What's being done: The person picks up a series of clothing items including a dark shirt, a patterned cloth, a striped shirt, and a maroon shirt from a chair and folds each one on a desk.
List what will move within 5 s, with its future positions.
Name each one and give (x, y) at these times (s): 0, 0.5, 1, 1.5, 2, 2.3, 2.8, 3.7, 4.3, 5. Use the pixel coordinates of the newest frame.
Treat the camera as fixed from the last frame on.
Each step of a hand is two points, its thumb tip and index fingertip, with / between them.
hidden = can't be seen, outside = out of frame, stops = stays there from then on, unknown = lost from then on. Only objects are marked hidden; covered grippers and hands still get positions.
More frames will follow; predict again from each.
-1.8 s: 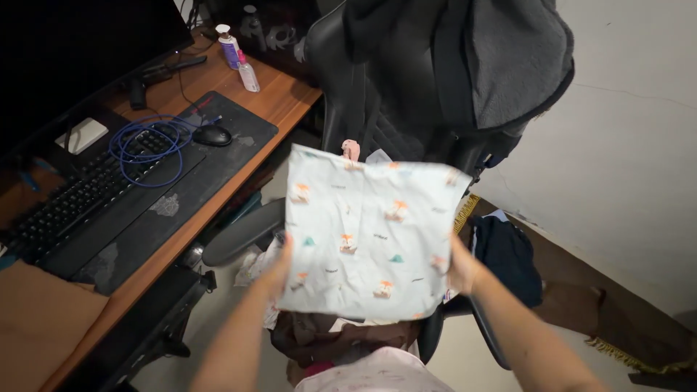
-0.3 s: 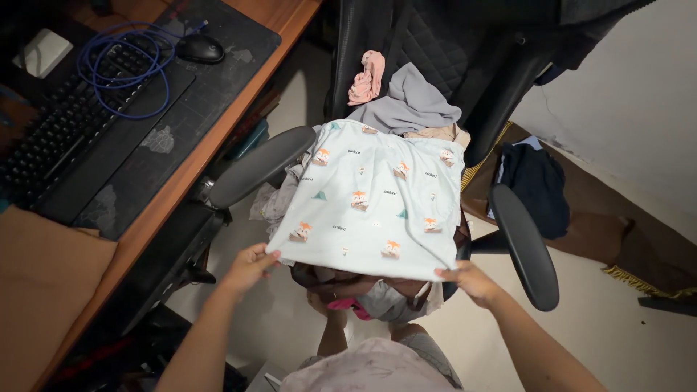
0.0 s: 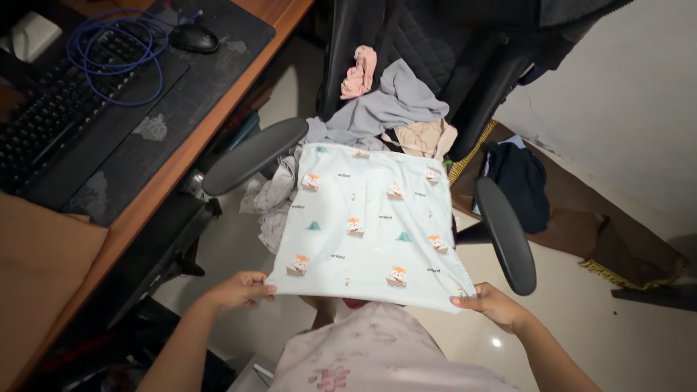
light blue fox-print cloth: (368, 226) (377, 191) (380, 198) (382, 178) (383, 201) (353, 241) (216, 268) (206, 204) (222, 210) (148, 219)
left hand: (274, 286)/(276, 288) (288, 170)/(280, 166) (362, 236)/(348, 192) (394, 193)/(382, 157) (336, 168)/(349, 135) (306, 179)/(340, 167) (133, 199)/(182, 179) (163, 244)/(155, 205) (205, 210)/(235, 200) (99, 264)/(126, 238)
right hand: (453, 301)/(453, 304) (474, 169)/(471, 169) (395, 241)/(392, 194) (403, 194)/(402, 157) (404, 183)/(398, 152) (386, 208)/(362, 160) (251, 243)/(238, 222) (210, 211)/(215, 185) (256, 244)/(276, 206) (179, 219)/(180, 198)

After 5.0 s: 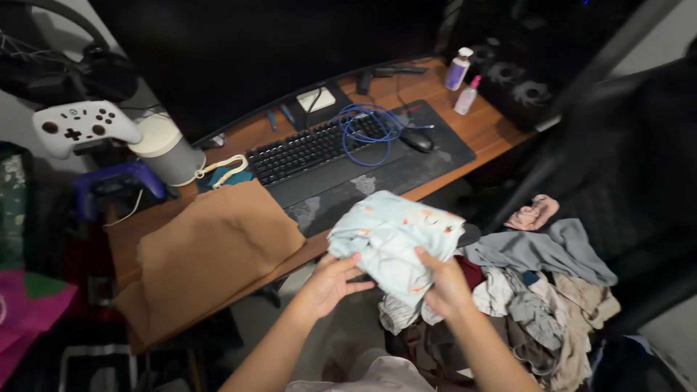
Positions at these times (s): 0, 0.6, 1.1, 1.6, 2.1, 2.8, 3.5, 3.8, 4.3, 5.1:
light blue fox-print cloth: (394, 240) (379, 122) (359, 119) stops
white striped shirt: (493, 278) (493, 278) (493, 278) (493, 278) (493, 278) (505, 289) (606, 305) (599, 284) (561, 280) (559, 276)
left hand: (357, 255)/(364, 245) (302, 188)/(306, 185) (321, 164)/(325, 160) (383, 247)/(388, 245) (408, 277)/(412, 275) (427, 289)/(427, 284) (544, 269)/(545, 266) (614, 204)/(625, 207) (477, 244)/(490, 230) (429, 204)/(421, 206)
right hand: (417, 250)/(411, 235) (399, 121)/(394, 113) (408, 126)/(422, 106) (477, 318)/(482, 304) (506, 356)/(508, 344) (534, 283)/(531, 276) outside (592, 274)/(620, 238) (686, 223)/(660, 209) outside

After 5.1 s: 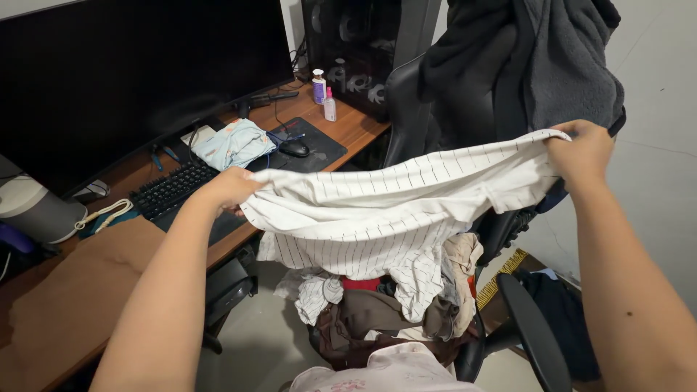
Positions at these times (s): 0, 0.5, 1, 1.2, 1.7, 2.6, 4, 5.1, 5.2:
white striped shirt: (387, 218) (371, 260) (372, 262) (379, 264) (402, 249) (392, 266) (334, 148) (128, 217) (131, 211)
left hand: (270, 191)/(269, 195) (413, 237)/(407, 234) (413, 326)/(421, 315) (407, 331)/(423, 320) (363, 282)/(364, 266) (302, 284)/(311, 268) (156, 57)/(142, 47) outside outside
right hand: (551, 142)/(552, 134) (405, 197)/(390, 211) (427, 298)/(417, 298) (424, 305)/(412, 312) (475, 232)/(461, 227) (444, 322)/(460, 308) (505, 31)/(521, 22) (236, 60)/(239, 63) (221, 70)/(224, 74)

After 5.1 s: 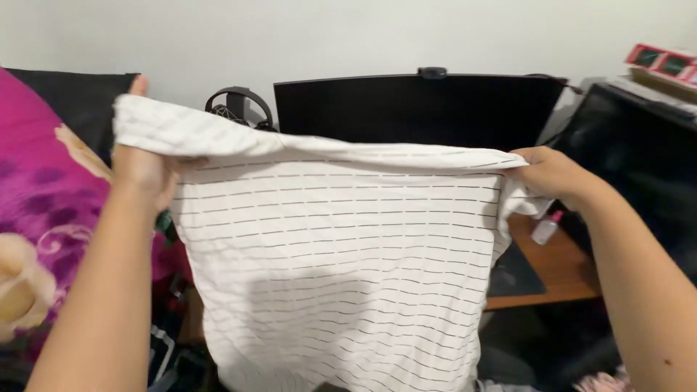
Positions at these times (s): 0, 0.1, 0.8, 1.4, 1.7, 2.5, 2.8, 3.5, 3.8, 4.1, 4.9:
white striped shirt: (343, 256) (341, 244) (360, 247) (349, 265) (348, 290) (359, 231) (362, 233) (357, 163) (350, 215) (342, 238) (343, 232)
left hand: (138, 102)/(139, 82) (184, 112)/(186, 93) (270, 285)/(263, 308) (252, 338)/(255, 342) (246, 385)/outside (274, 227)/(278, 236) (287, 250)/(283, 255) (228, 149)/(238, 150) (228, 236)/(231, 236) (242, 285)/(236, 291) (255, 261)/(243, 266)
right hand: (502, 169)/(499, 169) (474, 164)/(471, 166) (449, 282)/(469, 276) (464, 303)/(468, 307) (470, 322)/(484, 334) (440, 243)/(446, 243) (436, 270)/(452, 264) (474, 145)/(470, 152) (458, 212)/(457, 217) (436, 250)/(438, 257) (394, 225)/(394, 215)

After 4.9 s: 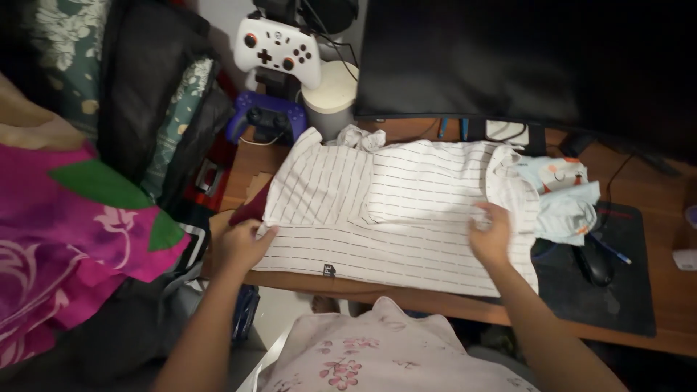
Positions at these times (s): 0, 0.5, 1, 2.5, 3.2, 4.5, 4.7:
white striped shirt: (397, 216) (378, 216) (375, 208) (416, 212) (394, 201) (396, 229) (399, 226)
left hand: (275, 231)/(261, 231) (276, 217)/(264, 210) (264, 236)/(288, 216) (339, 144)/(338, 137) (249, 126)/(261, 115) (267, 163)/(271, 161) (287, 160)/(275, 159)
right hand: (472, 219)/(477, 205) (303, 149)/(282, 138) (357, 220)/(347, 214) (488, 146)/(491, 133) (509, 168)/(503, 155) (545, 186)/(537, 188) (539, 201)/(541, 196)

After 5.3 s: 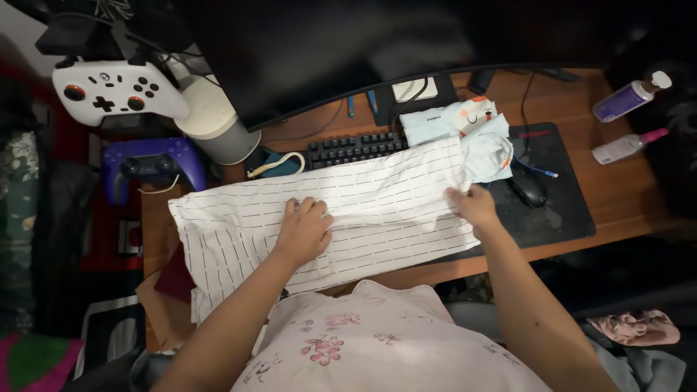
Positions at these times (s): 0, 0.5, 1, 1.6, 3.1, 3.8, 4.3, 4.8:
white striped shirt: (338, 223) (327, 220) (325, 234) (310, 239) (318, 208) (327, 209) (330, 224) (336, 219)
left hand: (328, 233)/(326, 226) (234, 236)/(234, 230) (216, 307)/(212, 313) (197, 235)/(203, 231) (197, 187)/(199, 181) (211, 190)/(199, 187) (341, 239)/(338, 206) (342, 239)/(341, 207)
right hand: (446, 193)/(451, 199) (394, 176)/(408, 150) (233, 341)/(205, 309) (259, 297)/(239, 293) (332, 229)/(330, 229) (326, 196)/(332, 192) (442, 205)/(476, 206) (440, 199)/(454, 203)

